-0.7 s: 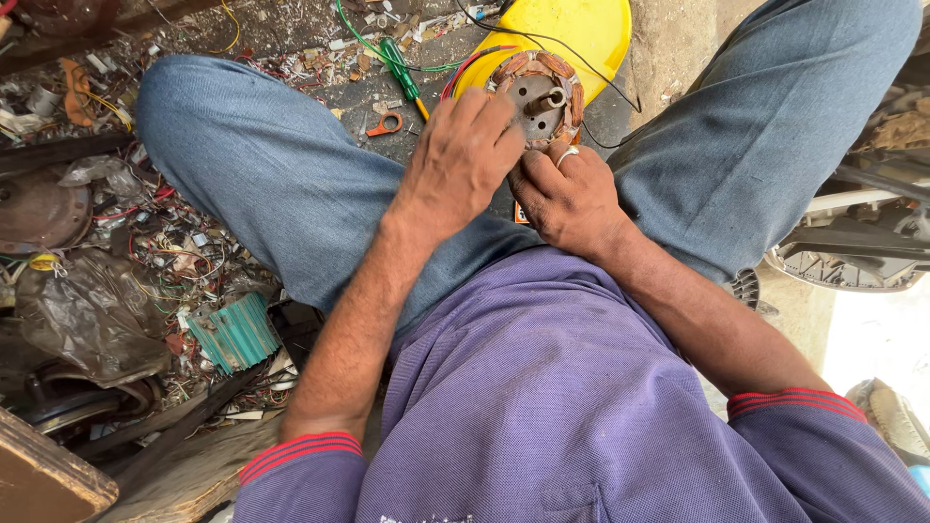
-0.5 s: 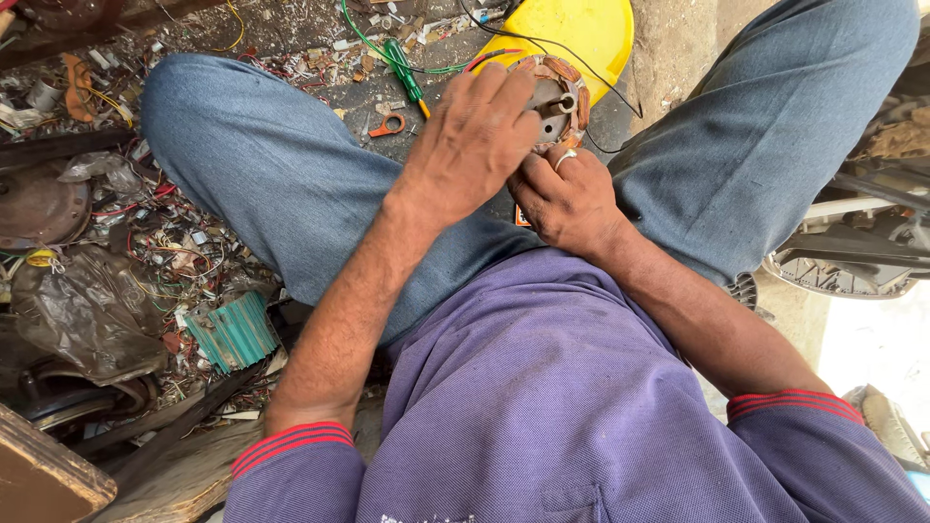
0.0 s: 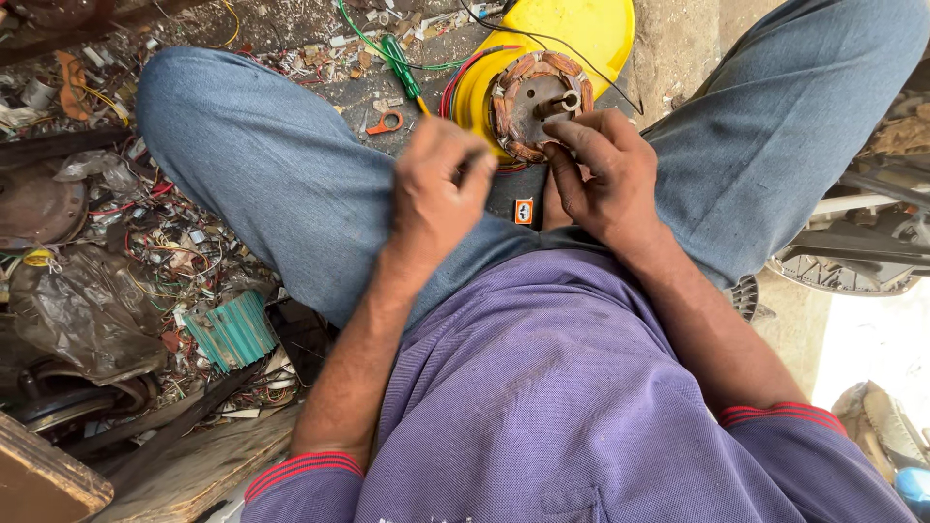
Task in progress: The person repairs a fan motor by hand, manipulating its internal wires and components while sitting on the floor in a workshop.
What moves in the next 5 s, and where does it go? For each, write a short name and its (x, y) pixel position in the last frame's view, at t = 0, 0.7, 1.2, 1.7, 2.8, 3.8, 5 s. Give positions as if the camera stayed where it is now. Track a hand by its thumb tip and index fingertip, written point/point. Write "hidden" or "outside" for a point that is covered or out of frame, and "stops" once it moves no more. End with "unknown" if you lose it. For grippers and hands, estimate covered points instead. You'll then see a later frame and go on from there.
copper-wound fan motor stator with shaft and lead wires: (541, 106) (539, 111) (537, 109) (517, 111) (530, 116) (530, 119) (552, 110)
left hand: (496, 157)/(483, 144) (514, 171)/(507, 164) (519, 165)/(515, 158) (497, 160)/(497, 149) (548, 121)/(555, 85) (551, 131)/(543, 105) (395, 38)/(390, 27)
right hand: (549, 150)/(549, 127) (538, 182)/(523, 150) (546, 182)/(531, 150) (534, 205)/(525, 176) (557, 184)/(598, 136) (526, 180)/(562, 105) (596, 82)/(608, 67)

